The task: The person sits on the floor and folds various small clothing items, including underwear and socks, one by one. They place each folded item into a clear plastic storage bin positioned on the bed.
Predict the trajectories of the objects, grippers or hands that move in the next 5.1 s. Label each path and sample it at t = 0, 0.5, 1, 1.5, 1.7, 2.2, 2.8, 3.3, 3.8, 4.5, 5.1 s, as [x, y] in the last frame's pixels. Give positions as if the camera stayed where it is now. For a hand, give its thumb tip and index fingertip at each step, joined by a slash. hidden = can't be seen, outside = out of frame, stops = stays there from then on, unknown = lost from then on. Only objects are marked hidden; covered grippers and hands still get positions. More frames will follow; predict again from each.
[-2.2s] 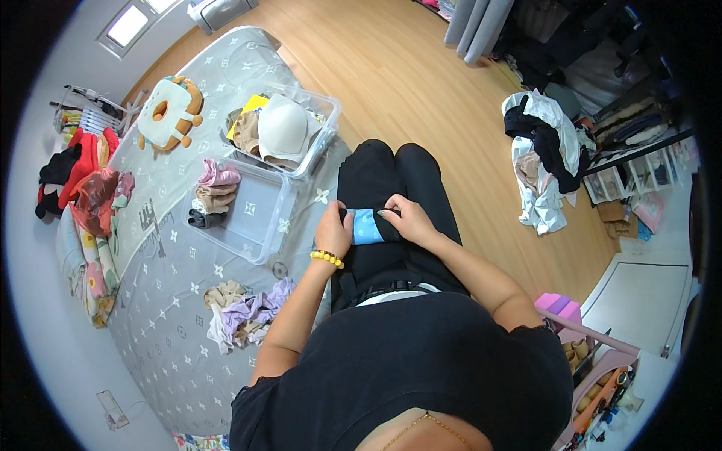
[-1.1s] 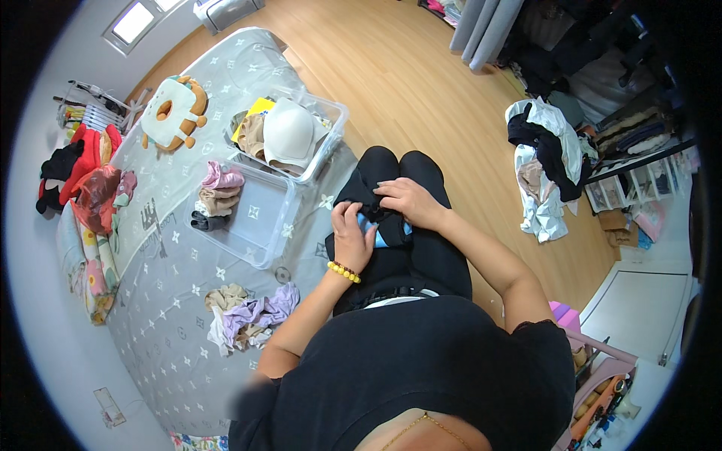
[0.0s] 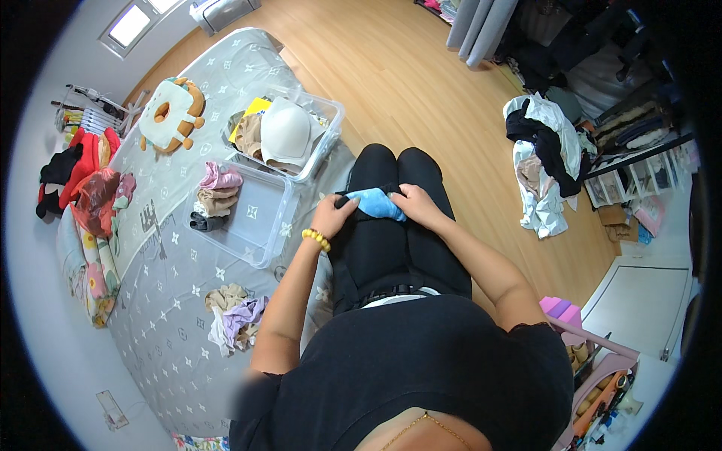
black and blue shorts: [373, 204] [371, 205] [377, 219] [366, 204] [375, 195] [380, 193] [391, 206] [390, 198] [388, 205] [386, 211] [382, 213]
left hand: [356, 202]/[345, 204] [361, 211]/[353, 187] [361, 212]/[350, 200] [345, 207]/[340, 205] [357, 218]/[347, 213] [367, 207]/[362, 182] [351, 221]/[347, 217] [323, 202]/[311, 193] [341, 226]/[346, 211] [350, 231]/[350, 219] [358, 201]/[354, 180]
right hand: [390, 197]/[399, 201] [387, 208]/[388, 190] [402, 209]/[409, 188] [389, 207]/[395, 187] [400, 181]/[401, 161] [403, 204]/[407, 169] [459, 189]/[465, 175] [467, 183]/[470, 169] [412, 217]/[407, 203] [406, 218]/[400, 213] [378, 183]/[373, 176]

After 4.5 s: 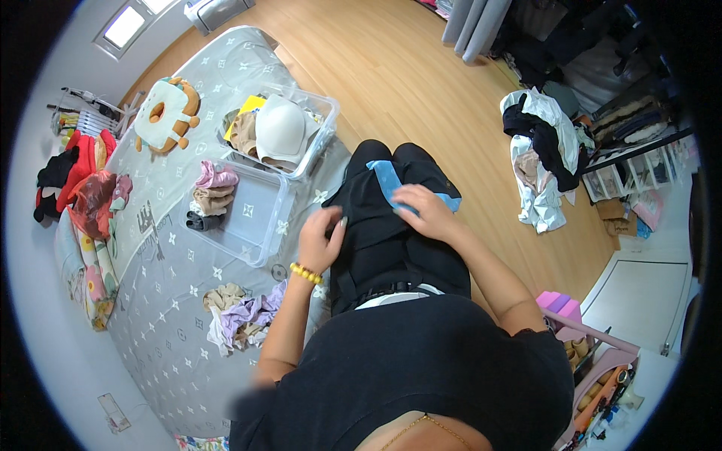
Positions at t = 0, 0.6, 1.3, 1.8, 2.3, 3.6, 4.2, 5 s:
black and blue shorts: [381, 206] [377, 209] [378, 207] [379, 214] [378, 214] [392, 204] [402, 203] [398, 200]
left hand: [345, 228]/[345, 216] [353, 197]/[348, 176] [365, 190]/[363, 180] [358, 199]/[354, 200] [353, 197]/[346, 187] [337, 196]/[340, 199] [386, 227]/[391, 205] [384, 218]/[391, 202]
right hand: [401, 214]/[396, 208] [373, 179]/[367, 172] [379, 175]/[378, 171] [381, 202]/[379, 190] [373, 185]/[375, 183] [343, 239]/[342, 205] [433, 200]/[436, 199] [419, 211]/[413, 199]

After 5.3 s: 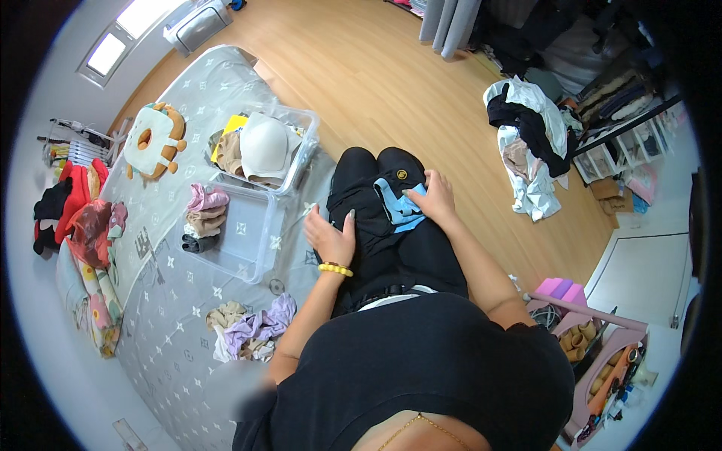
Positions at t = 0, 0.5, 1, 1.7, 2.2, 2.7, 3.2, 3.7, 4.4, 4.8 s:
black and blue shorts: [379, 205] [356, 203] [340, 211] [215, 246] [219, 250] stops
beige underwear: [227, 315] [227, 315] [227, 315] [227, 315] [227, 315] [225, 316] [211, 312] [234, 246] [351, 162] [375, 124]
left hand: [352, 216]/[327, 205] [354, 210]/[353, 202] [338, 206]/[335, 194] [210, 262]/[201, 257] [229, 256]/[212, 258] [243, 313]/[229, 315] [197, 307]/[198, 301] [190, 237]/[189, 212] [268, 192]/[266, 176] [292, 130]/[291, 123]
right hand: [408, 192]/[422, 178] [370, 217]/[368, 208] [365, 208]/[365, 186] [235, 248]/[212, 239] [239, 262]/[219, 247] [256, 232]/[244, 234] [239, 250]/[228, 245] [237, 208]/[222, 208] [451, 128]/[442, 116] [474, 107]/[473, 96]

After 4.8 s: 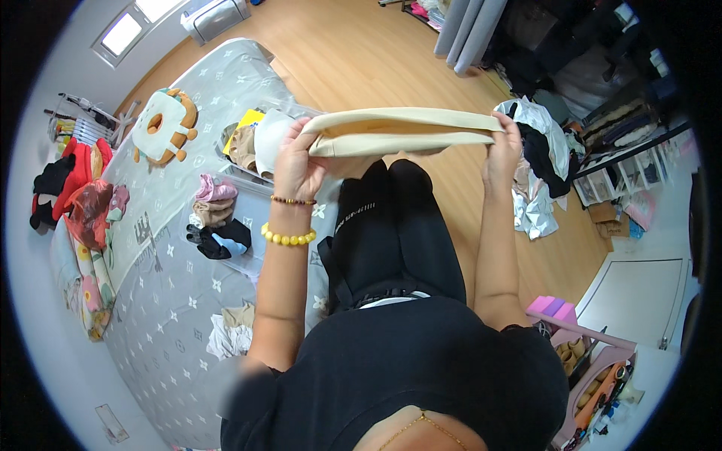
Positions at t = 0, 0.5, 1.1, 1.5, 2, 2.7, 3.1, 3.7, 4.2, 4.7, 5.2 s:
beige underwear: [395, 134] [391, 210] [395, 219] [392, 222] [371, 219] [367, 232] [367, 232] [374, 213] [371, 215] [366, 221] [366, 213]
left hand: [315, 131]/[314, 124] [335, 248]/[333, 235] [337, 270]/[348, 257] [342, 277]/[353, 263] [341, 259]/[345, 257] [330, 289]/[344, 258] [327, 286]/[342, 263] [351, 230]/[345, 214] [369, 231]/[358, 205] [353, 206]/[368, 175] [351, 192]/[348, 184]
right hand: [488, 127]/[488, 116] [466, 243]/[461, 227] [478, 249]/[471, 235] [456, 232]/[444, 211] [371, 269]/[359, 242] [392, 263]/[380, 257] [398, 268]/[385, 259] [404, 213]/[407, 194] [375, 192]/[376, 183] [386, 212]/[375, 199] [387, 191]/[385, 180]

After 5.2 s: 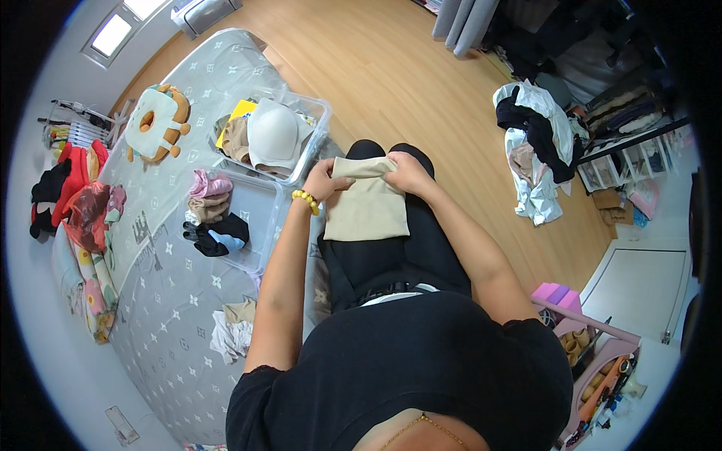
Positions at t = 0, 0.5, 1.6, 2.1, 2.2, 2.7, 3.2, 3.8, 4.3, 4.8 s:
beige underwear: [365, 202] [370, 210] [356, 209] [323, 198] [302, 186] [223, 224] [223, 228] [228, 230] [236, 225] [245, 221]
left hand: [349, 180]/[346, 172] [338, 220]/[344, 199] [342, 202]/[344, 199] [327, 205]/[314, 195] [311, 205]/[297, 195] [226, 251]/[213, 253] [229, 240]/[223, 241] [230, 232]/[204, 235] [233, 228]/[224, 230] [242, 229]/[230, 214]
right hand: [386, 178]/[385, 167] [402, 193]/[397, 183] [366, 194]/[356, 184] [345, 188]/[340, 187] [303, 195]/[304, 187] [237, 225]/[226, 212] [241, 251]/[224, 224] [223, 208]/[217, 187] [204, 235]/[201, 198] [214, 220]/[210, 193]

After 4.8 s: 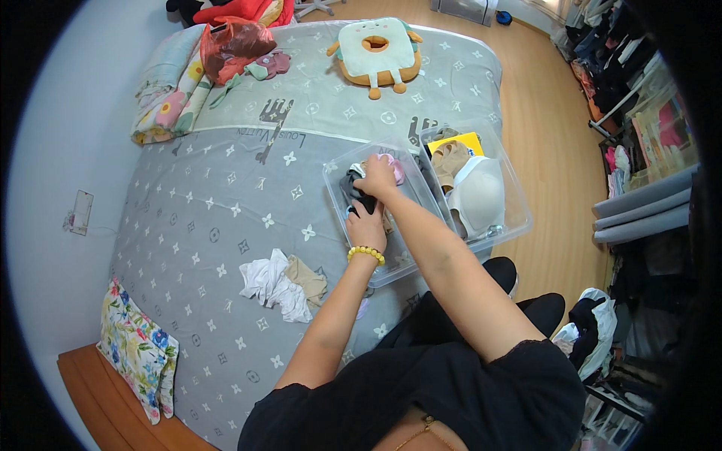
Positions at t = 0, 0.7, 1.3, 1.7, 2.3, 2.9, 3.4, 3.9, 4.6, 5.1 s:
black and blue shorts: [357, 210] [343, 165] [341, 179] stops
beige underwear: [387, 221] [360, 178] [365, 185] stops
beige underwear: [306, 278] [306, 278] [306, 278] [306, 278] [306, 278] [310, 280] [356, 289] [514, 279] [507, 305] [470, 309]
bunch of folded pink, tan and gray underwear: [375, 177] [396, 179] [376, 211] stops
left hand: [374, 220]/[376, 199] [352, 183]/[349, 158] [348, 193]/[336, 166] [359, 220]/[334, 197] [345, 236]/[329, 223] [292, 264]/[290, 259] [319, 251]/[321, 244] [485, 243]/[486, 245] [481, 304]/[491, 302] [445, 313]/[449, 308]
right hand: [356, 185]/[372, 161] [396, 184]/[406, 154] [356, 226]/[370, 199] [386, 196]/[400, 182] [395, 198]/[402, 187] [409, 233]/[407, 219] [399, 249]/[400, 209] [530, 281]/[530, 264] [500, 329]/[509, 319] [482, 324]/[485, 316]

